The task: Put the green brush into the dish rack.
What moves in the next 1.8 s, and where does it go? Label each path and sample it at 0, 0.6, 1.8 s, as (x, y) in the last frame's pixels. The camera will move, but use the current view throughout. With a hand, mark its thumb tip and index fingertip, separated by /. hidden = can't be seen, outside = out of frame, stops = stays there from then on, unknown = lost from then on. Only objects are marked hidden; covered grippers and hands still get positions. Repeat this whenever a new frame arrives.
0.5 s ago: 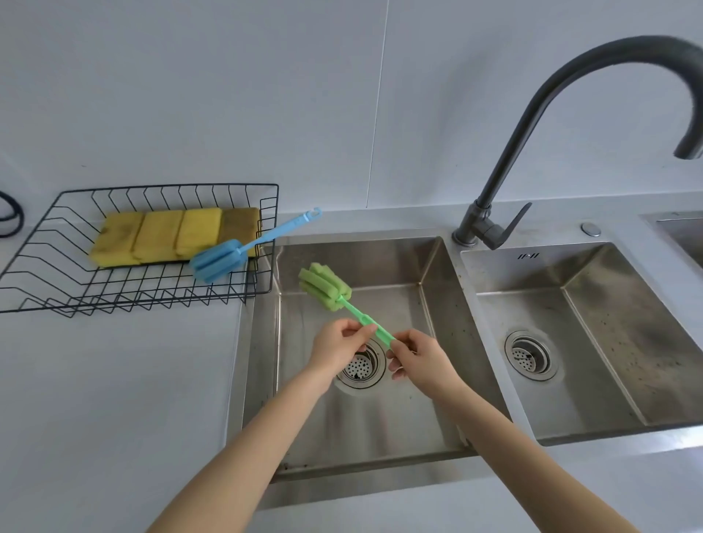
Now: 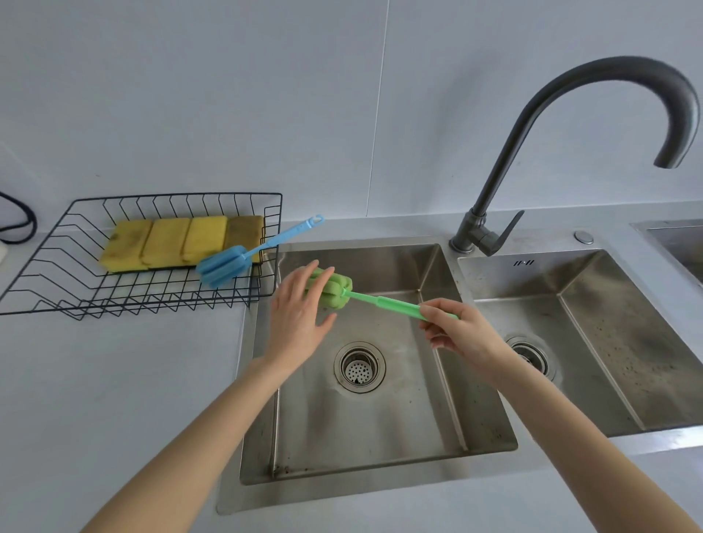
green sponge bottle brush: (373, 300) (318, 266) (267, 265)
left hand: (332, 316)/(326, 272) (267, 288)/(259, 254) (229, 283)/(224, 267)
right hand: (418, 309)/(412, 315) (371, 254)/(363, 253) (305, 240)/(307, 249)

